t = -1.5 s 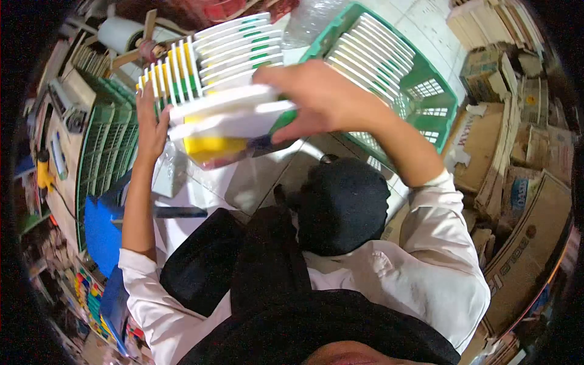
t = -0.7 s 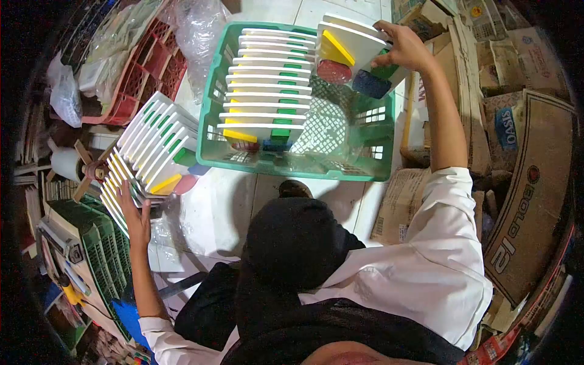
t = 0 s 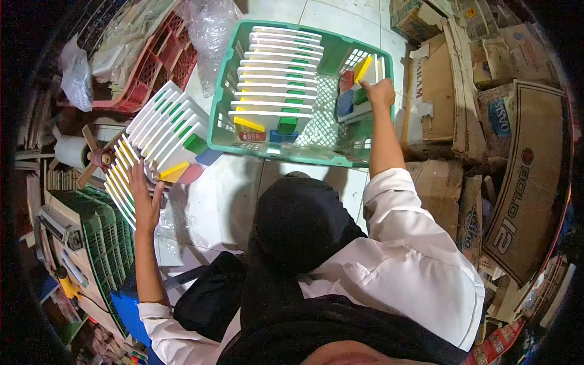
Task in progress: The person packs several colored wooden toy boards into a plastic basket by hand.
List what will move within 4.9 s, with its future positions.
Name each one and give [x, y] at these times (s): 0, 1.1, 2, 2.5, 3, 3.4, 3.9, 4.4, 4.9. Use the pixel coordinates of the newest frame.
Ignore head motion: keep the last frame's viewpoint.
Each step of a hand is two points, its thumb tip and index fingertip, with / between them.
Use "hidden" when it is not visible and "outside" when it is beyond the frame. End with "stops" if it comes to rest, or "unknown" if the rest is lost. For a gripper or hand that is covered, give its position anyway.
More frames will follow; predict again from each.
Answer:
pair of white shape boards: [182, 151] [179, 171] [363, 77] [352, 81] [339, 81] [325, 82] stops
pair of white shape boards: [117, 201] [117, 201] [117, 201] [117, 201] [113, 207] [113, 210] [108, 212] [71, 182] [353, 38]
left hand: [162, 182]/[142, 162] [153, 202]/[133, 188] [84, 95]/[75, 72] [88, 83]/[78, 63] [113, 200]/[110, 198] [129, 204]/[112, 201] [128, 230]/[127, 221] [110, 222]/[114, 215] [120, 212]/[121, 205]
right hand: [360, 84]/[385, 84] [191, 164]/[175, 159] [360, 81]/[385, 83] [358, 84]/[371, 75] [118, 172]/[115, 159] [114, 204]/[119, 198] [115, 215]/[109, 194] [59, 191]/[52, 138] [337, 28]/outside

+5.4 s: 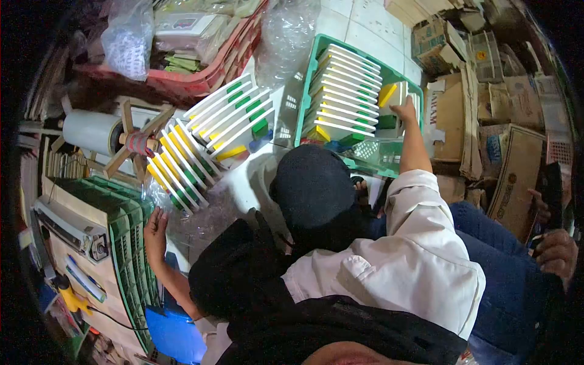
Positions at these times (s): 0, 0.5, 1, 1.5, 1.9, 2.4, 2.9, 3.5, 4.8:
pair of white shape boards: [171, 182] [171, 182] [176, 185] [156, 196] [187, 152] [427, 104] [399, 92] [393, 92] [387, 104]
left hand: [163, 216]/[158, 208] [175, 200]/[151, 196] [180, 204]/[164, 195] [154, 222]/[156, 212] [129, 191]/[139, 175] [223, 146]/[223, 127] [236, 173]/[234, 154] [244, 167]/[245, 150] [391, 106]/[410, 108]
right hand: [390, 105]/[402, 97] [200, 116]/[191, 106] [160, 207]/[162, 168] [155, 206]/[144, 172] [197, 193]/[203, 69] [437, 105]/[463, 77] [400, 94]/[417, 81] [392, 91]/[408, 85] [394, 111]/[409, 109]

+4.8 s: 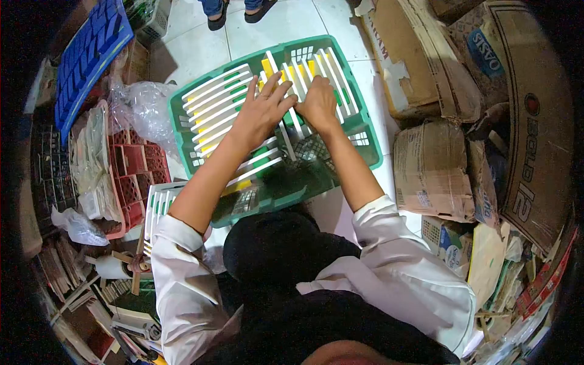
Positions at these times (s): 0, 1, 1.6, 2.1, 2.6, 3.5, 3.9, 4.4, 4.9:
green plastic basket: [274, 128] [274, 128] [274, 128] [274, 128] [260, 132] [191, 176] [191, 176] [191, 176] [209, 159]
pair of white shape boards: [283, 100] [276, 97] [276, 94] [269, 98] stops
clear plastic bag: [146, 109] [146, 109] [146, 109] [146, 109] [146, 109] [144, 132] [61, 152] [55, 171] [69, 192]
left hand: [270, 115]/[294, 97] [299, 142]/[285, 107] [296, 132]/[288, 101] [261, 191]/[250, 153] [232, 211]/[240, 199] [177, 311]/[150, 288] [180, 306]/[157, 284] [182, 314]/[156, 290] [182, 306]/[158, 284]
right hand: [296, 102]/[315, 82] [320, 107]/[332, 96] [345, 116]/[318, 102] [333, 125]/[351, 117] [354, 139]/[369, 134] [146, 114]/[146, 113] [37, 108]/[43, 96] unknown

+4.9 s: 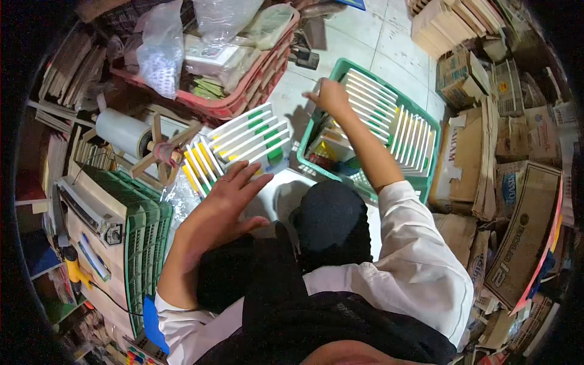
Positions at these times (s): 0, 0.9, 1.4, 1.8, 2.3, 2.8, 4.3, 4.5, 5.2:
pair of white shape boards: [260, 148] [256, 155] [257, 165] [271, 195] [404, 163] [393, 174] [385, 171] stops
left hand: [261, 222]/[271, 177] [218, 195]/[212, 164] [218, 210]/[225, 170] [218, 210]/[227, 171] [222, 208]/[227, 170] [220, 206]/[226, 169] [220, 206]/[226, 169] [222, 206]/[227, 167] [218, 195]/[181, 176]
right hand: [307, 96]/[323, 90] [263, 165]/[254, 154] [265, 173]/[249, 160] [283, 195]/[261, 189] [425, 179]/[434, 155] [403, 183]/[408, 170] [397, 176]/[399, 156] [396, 183]/[402, 158] [215, 186]/[215, 179]

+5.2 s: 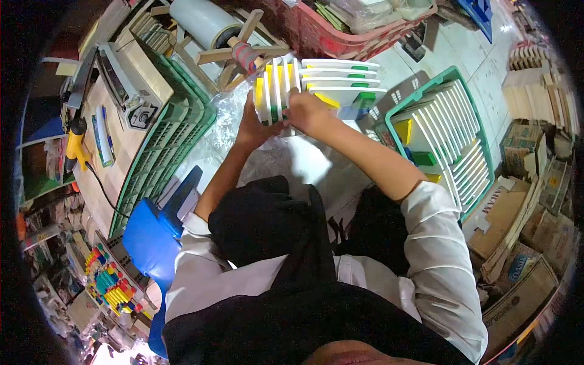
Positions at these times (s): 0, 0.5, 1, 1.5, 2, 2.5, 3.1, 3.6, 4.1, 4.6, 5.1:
pair of white shape boards: [290, 87] [274, 87] [364, 127] [472, 199] [463, 127] [462, 123] stops
pair of white shape boards: [268, 94] [247, 94] [259, 124] [321, 123] [393, 127] [478, 153] [482, 188] [479, 177] [468, 168] [480, 175] [480, 175]
pair of white shape boards: [342, 91] [342, 91] [342, 91] [342, 91] [342, 91] [342, 91] [342, 91] [342, 91] [342, 91] [335, 92] [312, 113]
left hand: [287, 125]/[254, 86] [260, 106]/[236, 89] [254, 129]/[250, 106] [307, 124]/[326, 87] [399, 146]/[420, 85] [497, 163]/[515, 141] [470, 203]/[489, 218] [455, 186]/[481, 167] [462, 175]/[484, 161] [319, 72]/[325, 62] [325, 84]/[329, 58]
right hand: [281, 114]/[285, 108] [264, 106]/[284, 89] [387, 147]/[390, 114] [489, 220]/[493, 201] [493, 130]/[484, 113] [496, 121]/[490, 119] [499, 204]/[499, 195] [495, 179]/[493, 178] [491, 171]/[492, 170] [364, 104]/[360, 91] [340, 116]/[334, 108]

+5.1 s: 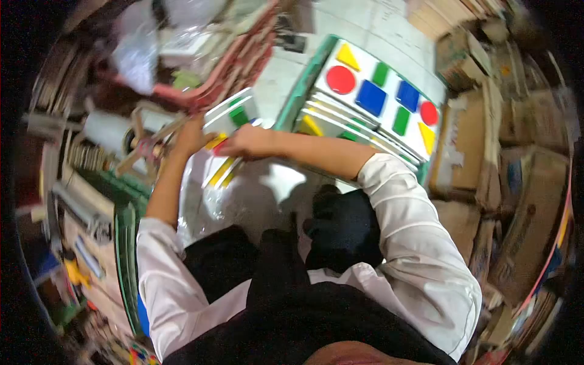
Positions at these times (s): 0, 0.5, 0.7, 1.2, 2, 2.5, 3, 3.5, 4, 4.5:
pair of white shape boards: [224, 162] [387, 99] [383, 126] [342, 127] [357, 128] [369, 128] [357, 129] [360, 123] [350, 127] [350, 124]
pair of white shape boards: [230, 114] [244, 121] [243, 121] [243, 122] [439, 141] [418, 165] [406, 165] [411, 162] [401, 160] [405, 160]
left hand: [216, 135]/[207, 111] [227, 140]/[220, 116] [227, 139]/[220, 116] [225, 138]/[221, 115] [381, 153]/[410, 88] [387, 164]/[395, 131] [363, 168]/[376, 153] [369, 154]/[382, 134] [340, 133]/[364, 117] [371, 150]/[384, 117]
right hand: [236, 155]/[228, 152] [416, 108]/[421, 95] [396, 138]/[404, 112] [344, 143]/[354, 122] [456, 199]/[471, 138] [440, 190]/[440, 164] [431, 187]/[436, 162] [424, 173]/[430, 149] [417, 171]/[417, 146] [415, 142]/[426, 115]

